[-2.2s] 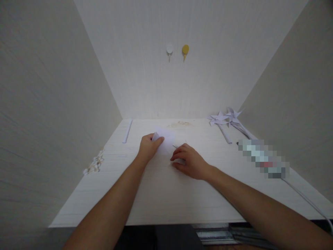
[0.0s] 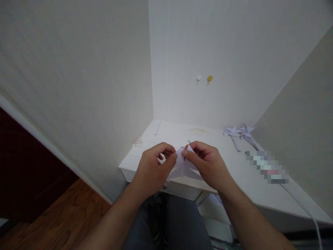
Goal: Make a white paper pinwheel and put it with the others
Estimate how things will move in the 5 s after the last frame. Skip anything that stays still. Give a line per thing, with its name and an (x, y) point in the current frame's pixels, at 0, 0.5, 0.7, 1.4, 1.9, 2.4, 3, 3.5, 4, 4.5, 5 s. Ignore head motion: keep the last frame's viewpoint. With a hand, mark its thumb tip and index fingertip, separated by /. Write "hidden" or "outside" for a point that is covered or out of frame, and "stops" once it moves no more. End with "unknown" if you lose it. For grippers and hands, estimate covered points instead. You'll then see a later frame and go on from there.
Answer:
white paper square with diagonal cuts: (181, 165) (185, 169) (187, 171) (191, 179) (193, 182) (195, 173) (194, 180) (194, 185) (194, 191) stops
left hand: (175, 154)/(177, 158) (182, 153)/(184, 156) (185, 155)/(186, 158) (186, 159)/(190, 161) (194, 162)/(191, 162) (192, 158)/(190, 159) (197, 155)/(194, 156) (201, 159)/(195, 153) (206, 163)/(197, 158) (206, 163)/(199, 160) (202, 162)/(200, 160)
right hand: (180, 152)/(182, 157) (184, 153)/(185, 158) (187, 153)/(187, 157) (191, 158)/(190, 160) (193, 161)/(192, 163) (203, 153)/(200, 153) (205, 161)/(207, 160) (205, 158)/(207, 157) (206, 164)/(208, 160) (206, 162)/(208, 159) (203, 164)/(206, 159)

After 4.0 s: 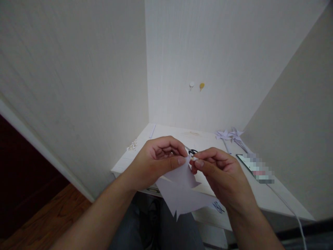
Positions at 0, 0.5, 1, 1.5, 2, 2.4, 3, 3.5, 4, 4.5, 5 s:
white paper square with diagonal cuts: (181, 187) (181, 187) (182, 187) (181, 190) (179, 187) (178, 187) (174, 182) (176, 191) (181, 181) (177, 180) (172, 190)
left hand: (191, 160)/(184, 156) (192, 160)/(187, 158) (189, 160)/(187, 158) (186, 161)/(185, 159) (180, 156)/(185, 156) (180, 157)/(185, 157) (176, 156)/(180, 160) (179, 161)/(182, 164) (162, 154)/(159, 149) (174, 166)/(170, 166) (175, 170)/(175, 171)
right hand: (193, 162)/(195, 159) (193, 160)/(196, 158) (191, 162)/(194, 158) (188, 162)/(190, 160) (186, 161)/(186, 161) (187, 160)/(184, 161) (188, 162)/(185, 163) (185, 164)/(183, 166) (191, 161)/(192, 163) (187, 167)/(188, 167) (186, 172)/(183, 174)

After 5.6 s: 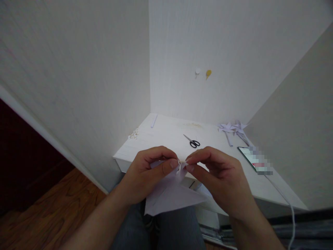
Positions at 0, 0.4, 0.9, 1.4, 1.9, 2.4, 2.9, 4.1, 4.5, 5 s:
white paper square with diagonal cuts: (172, 189) (171, 195) (172, 199) (172, 199) (171, 197) (171, 195) (170, 187) (166, 182) (165, 169) (168, 178)
left hand: (179, 161)/(180, 166) (181, 161)/(180, 163) (178, 161)/(180, 161) (176, 161)/(183, 164) (179, 162)/(183, 162) (180, 161)/(183, 165) (178, 155)/(184, 157) (169, 156)/(171, 160) (165, 158)/(169, 161) (168, 160)/(169, 166)
right hand: (186, 165)/(187, 166) (184, 169)/(189, 166) (188, 170)/(192, 166) (188, 169)/(192, 165) (186, 169)/(192, 165) (185, 167)/(190, 164) (184, 160)/(188, 159) (178, 161)/(181, 159) (174, 162)/(175, 162) (177, 163)/(174, 165)

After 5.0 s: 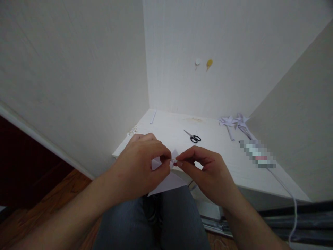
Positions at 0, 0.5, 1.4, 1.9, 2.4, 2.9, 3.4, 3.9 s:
white paper square with diagonal cuts: (169, 177) (169, 182) (172, 170) (167, 162) (181, 131) (199, 88) (196, 90) (196, 97)
left hand: (167, 159)/(169, 164) (171, 164)/(174, 167) (177, 162)/(177, 160) (160, 148)/(157, 139) (179, 116)/(176, 114) (201, 74)/(200, 71) (194, 84)/(196, 81) (199, 86)/(198, 88)
right hand: (178, 161)/(175, 163) (177, 165)/(177, 160) (178, 166)/(181, 158) (179, 162)/(180, 157) (191, 133)/(192, 131) (205, 87)/(207, 86) (203, 86)/(205, 86) (202, 87)/(203, 86)

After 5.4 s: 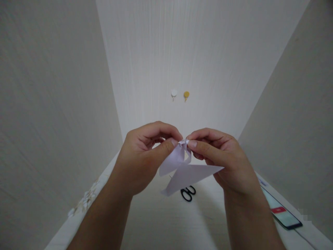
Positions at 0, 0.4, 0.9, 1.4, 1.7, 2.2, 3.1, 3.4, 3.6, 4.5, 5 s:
white paper square with diagonal cuts: (180, 167) (180, 167) (176, 166) (175, 164) (175, 164) (175, 165) (173, 164) (172, 158) (172, 157) (179, 131) (180, 143)
left hand: (179, 140)/(182, 141) (174, 144)/(177, 146) (176, 145)/(176, 146) (172, 144)/(174, 146) (173, 144)/(174, 145) (177, 147)/(179, 147) (175, 146)/(179, 148) (174, 142)/(171, 140) (174, 142)/(172, 143) (170, 132)/(167, 133) (176, 136)/(182, 140)
right hand: (186, 142)/(188, 141) (185, 144)/(188, 142) (183, 145)/(187, 143) (180, 147)/(181, 146) (180, 147)/(181, 146) (179, 149)/(181, 147) (179, 150)/(181, 148) (179, 150)/(181, 144) (181, 148)/(179, 144) (192, 135)/(195, 133) (187, 145)/(187, 142)

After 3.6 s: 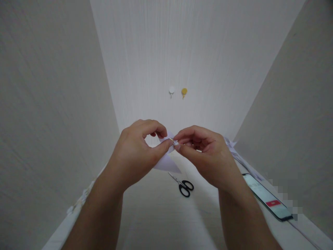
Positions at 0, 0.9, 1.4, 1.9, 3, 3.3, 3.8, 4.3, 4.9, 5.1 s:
white paper square with diagonal cuts: (167, 154) (173, 128) (174, 140) (174, 149) (170, 159) stops
left hand: (169, 139)/(167, 141) (165, 130)/(162, 131) (171, 134)/(176, 137) (171, 137)/(175, 143) (174, 145)/(169, 147) (174, 147)/(171, 146) (166, 143)/(170, 146) (168, 145)/(170, 147) (171, 149)/(171, 148) (171, 149)/(172, 147)
right hand: (175, 145)/(174, 142) (187, 132)/(189, 130) (181, 142)/(181, 139) (179, 142)/(180, 140) (175, 151)/(178, 148) (176, 151)/(177, 147) (175, 150)/(177, 147) (175, 149)/(178, 147) (175, 153)/(178, 148) (174, 155)/(178, 147)

